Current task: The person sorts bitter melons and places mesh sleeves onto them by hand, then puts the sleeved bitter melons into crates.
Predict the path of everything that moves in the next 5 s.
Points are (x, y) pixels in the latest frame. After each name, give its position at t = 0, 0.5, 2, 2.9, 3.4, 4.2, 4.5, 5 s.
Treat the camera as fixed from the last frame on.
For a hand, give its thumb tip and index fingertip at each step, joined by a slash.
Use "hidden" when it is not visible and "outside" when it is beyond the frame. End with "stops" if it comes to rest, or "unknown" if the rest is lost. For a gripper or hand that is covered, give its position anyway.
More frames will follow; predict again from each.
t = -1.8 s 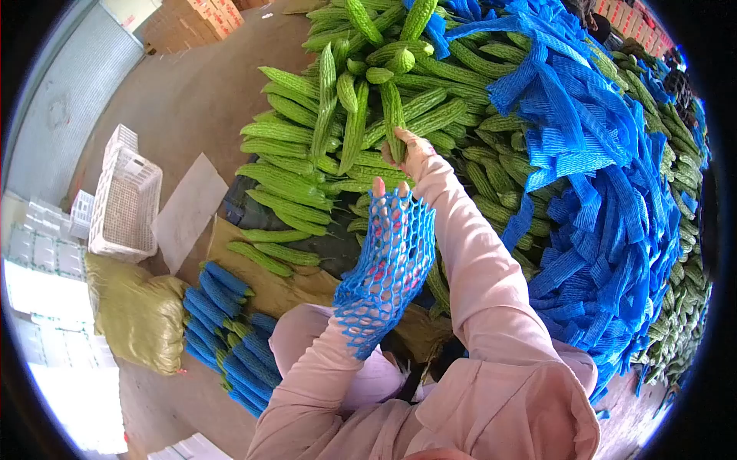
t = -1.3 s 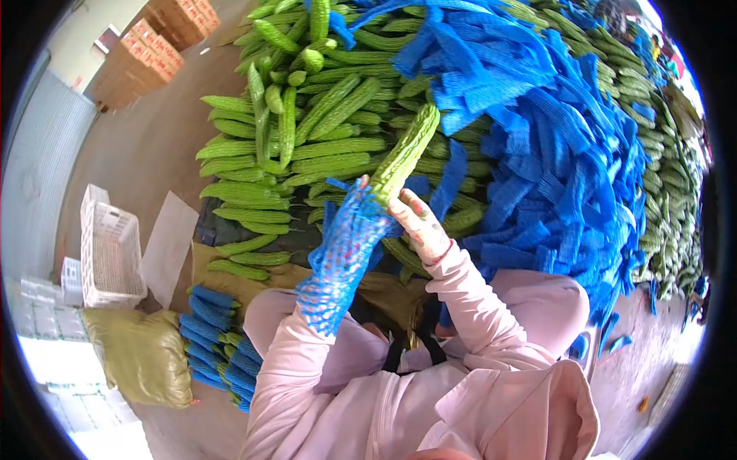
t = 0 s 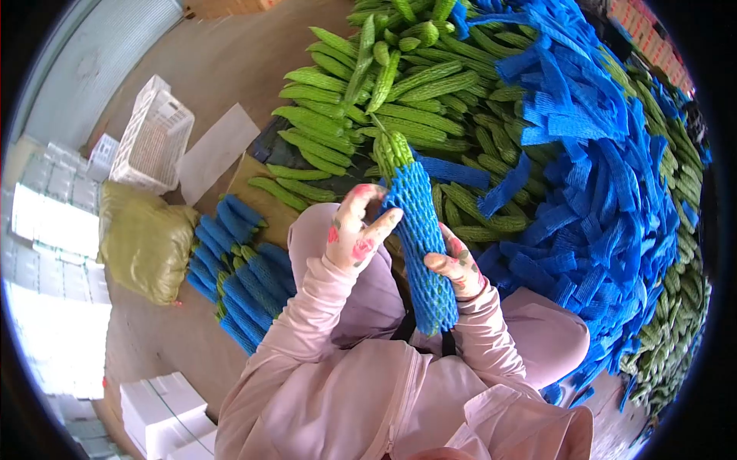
green bitter melon: (415, 230) (420, 240) (228, 293) (210, 261) (202, 255) (211, 240) hidden hidden
blue mesh sleeve: (420, 244) (422, 279) (228, 293) (208, 260) (201, 254) (211, 240) hidden hidden
left hand: (396, 218)/(389, 193) (408, 240)/(394, 234) (217, 289)/(223, 288) (228, 261)/(223, 257) (220, 258)/(206, 261) (225, 255)/(214, 249) (246, 189)/(239, 176) (491, 206)/(512, 188)
right hand: (433, 258)/(420, 226) (467, 267)/(401, 246) (440, 242)/(440, 225) (456, 238)/(457, 222) (475, 233)/(476, 223) (472, 217)/(474, 209) (514, 204)/(522, 192) (571, 172)/(592, 164)

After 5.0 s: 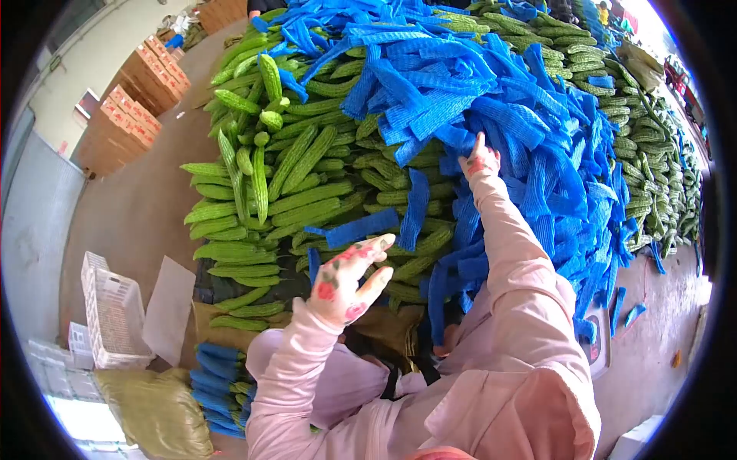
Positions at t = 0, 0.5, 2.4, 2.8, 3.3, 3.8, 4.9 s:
blue mesh sleeve: (461, 140) (363, 188) (381, 253) (334, 264) (317, 273) (314, 288) (336, 298)
left hand: (377, 272)/(384, 246) (379, 230)/(374, 216) (382, 273)/(384, 261) (370, 276)/(372, 269) (345, 238)/(352, 224) (310, 222)/(307, 246) (354, 266)/(356, 246)
right hand: (461, 156)/(476, 133) (389, 223)/(385, 199) (372, 290)/(368, 288) (334, 332)/(329, 326) (335, 343)/(327, 340) (424, 242)/(418, 233) (360, 256)/(364, 248)

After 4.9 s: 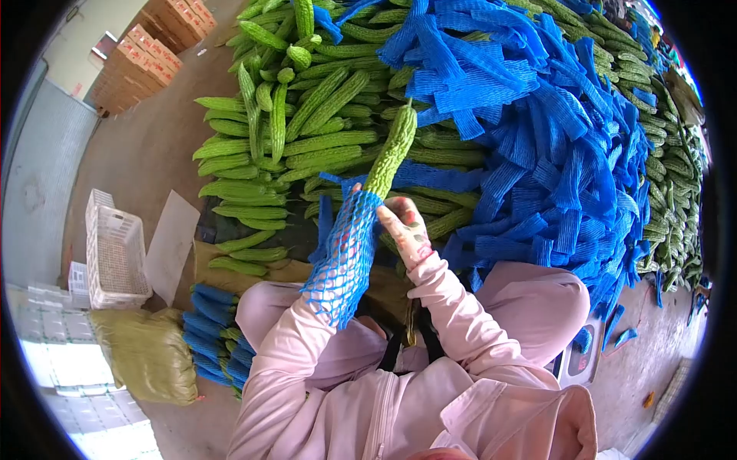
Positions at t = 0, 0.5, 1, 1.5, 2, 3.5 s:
blue mesh sleeve: (346, 255) (365, 257) (394, 234) (266, 299) (203, 336) hidden
green bitter melon: (391, 155) (402, 211) (395, 234) (262, 295) (203, 336) hidden
blue mesh sleeve: (438, 177) (438, 177) (438, 177) hidden hidden (398, 172)
left hand: (370, 223)/(375, 201) (363, 257)/(371, 241) (383, 305)/(379, 276) (253, 297)/(280, 264) (201, 337)/(205, 337) (350, 208)/(339, 175)
right hand: (379, 213)/(385, 204) (388, 198)/(392, 197) (419, 217)/(415, 203) (303, 337)/(295, 265) (397, 234)/(396, 210) (427, 182)/(426, 169)

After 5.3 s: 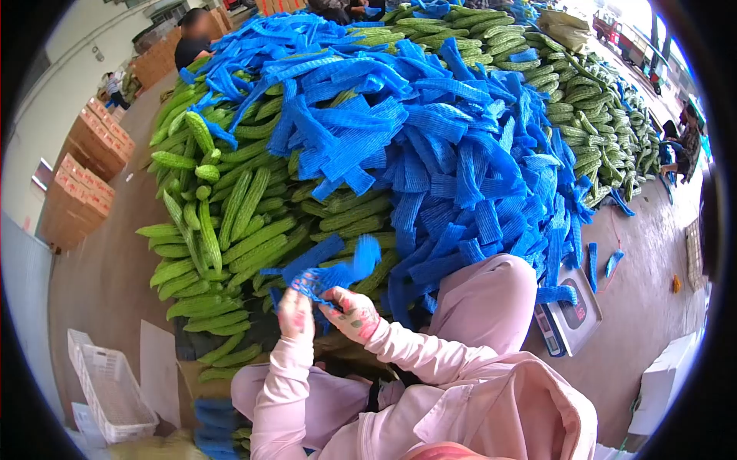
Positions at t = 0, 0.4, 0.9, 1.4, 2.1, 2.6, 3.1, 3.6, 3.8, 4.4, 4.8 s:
blue mesh sleeve: (336, 271) (320, 294) (282, 306) (255, 334) (278, 336) (283, 333) (295, 339) (334, 283) (333, 291) (199, 420) (201, 423)
green bitter melon: hidden hidden hidden (358, 242) (322, 209) (340, 181) (315, 257) (330, 282) (331, 287) (197, 419) (201, 423)
left hand: (301, 287)/(306, 277) (315, 314)/(312, 294) (296, 277)/(293, 266) (266, 283)/(259, 272) (283, 288)/(280, 271) (308, 301)/(283, 269) (315, 310)/(301, 285) (319, 333)/(307, 310) (341, 373)/(334, 343) (200, 427)/(202, 414) (206, 423)/(200, 431)
right hand: (324, 309)/(324, 300) (309, 338)/(304, 331) (282, 378)/(281, 372) (370, 249)/(372, 231) (368, 226)/(372, 210) (324, 244)/(314, 234) (313, 296)/(312, 301) (361, 232)/(368, 224) (341, 275)/(330, 276) (282, 334)/(276, 304) (333, 304)/(326, 287)

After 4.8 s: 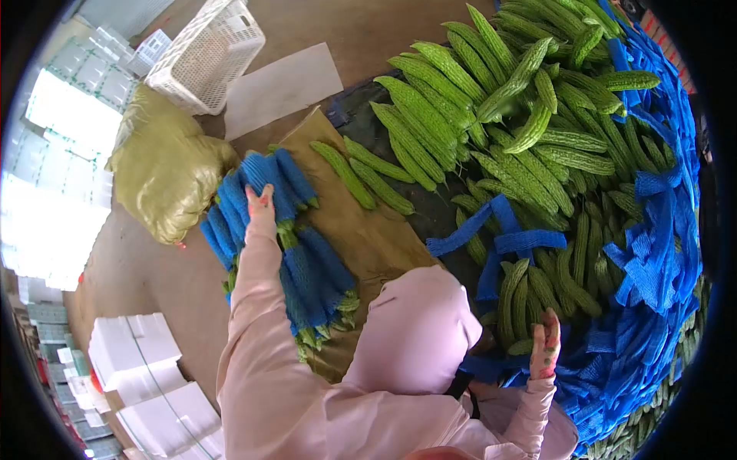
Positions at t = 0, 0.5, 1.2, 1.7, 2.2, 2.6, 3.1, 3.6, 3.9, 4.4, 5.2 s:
blue mesh sleeve: (265, 184) (287, 180) hidden hidden hidden hidden hidden hidden hidden hidden hidden
green bitter melon: (265, 184) (287, 180) hidden hidden hidden hidden hidden hidden hidden hidden hidden
blue mesh sleeve: (489, 276) (489, 276) (505, 260) (531, 270) (532, 292) (527, 296) (500, 261) (437, 251) (450, 270) (464, 273) (494, 287)
green bitter melon: hidden hidden hidden hidden hidden hidden hidden hidden (514, 303) (596, 315) (598, 305)
left hand: (271, 192)/(252, 186) (302, 187)/(288, 166) (550, 292)/(548, 283) (561, 320)/(562, 313) (562, 374)/(580, 373) (563, 308)/(576, 298) (515, 261)/(524, 269) (536, 247)/(546, 234) (562, 266)/(571, 258) (548, 322)/(564, 308) (550, 319)/(562, 311)
right hand: (538, 329)/(549, 311) (508, 325)/(524, 308) (526, 295)/(529, 291) (568, 332)/(570, 319) (560, 331)/(567, 325) (529, 343)/(535, 339) (530, 371)/(530, 367) (525, 304)/(532, 298) (508, 320)/(519, 312) (568, 317)/(579, 304) (598, 309)/(595, 310)

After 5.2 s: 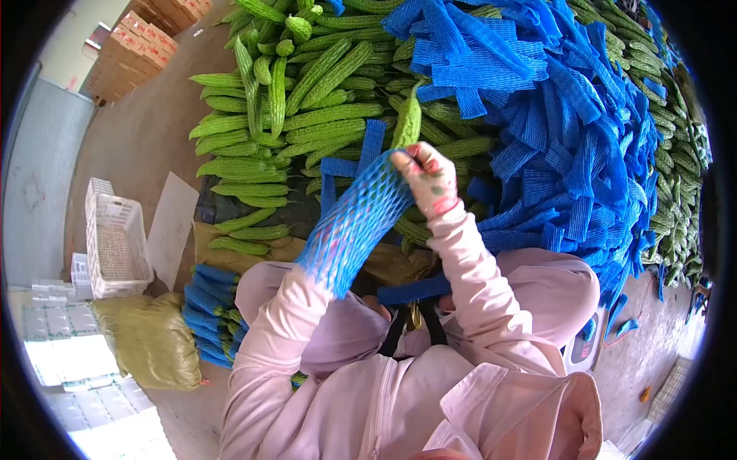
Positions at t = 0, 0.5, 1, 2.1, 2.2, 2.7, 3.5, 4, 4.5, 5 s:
blue mesh sleeve: (357, 224) (398, 216) (203, 278) hidden hidden hidden hidden hidden hidden hidden
green bitter melon: (397, 155) (401, 216) (203, 278) hidden hidden hidden hidden hidden hidden hidden
blue mesh sleeve: hidden hidden hidden hidden hidden (481, 194) (420, 147) (409, 167) (397, 156) (409, 207)
left hand: (358, 214)/(369, 196) (375, 287)/(381, 256) (187, 289)/(209, 265) (183, 259)/(176, 253) (170, 243)/(161, 227) (398, 230)/(401, 193) (387, 197)/(392, 204) (375, 194)/(376, 188) (382, 193)/(369, 167) (399, 216)/(406, 200)
right hand: (395, 159)/(397, 162) (411, 202)/(399, 191) (279, 325)/(266, 239) (447, 216)/(444, 198) (446, 224)/(442, 207) (485, 223)/(482, 221) (390, 214)/(393, 210) (405, 193)/(421, 187) (404, 173)/(401, 175) (406, 220)/(390, 206)

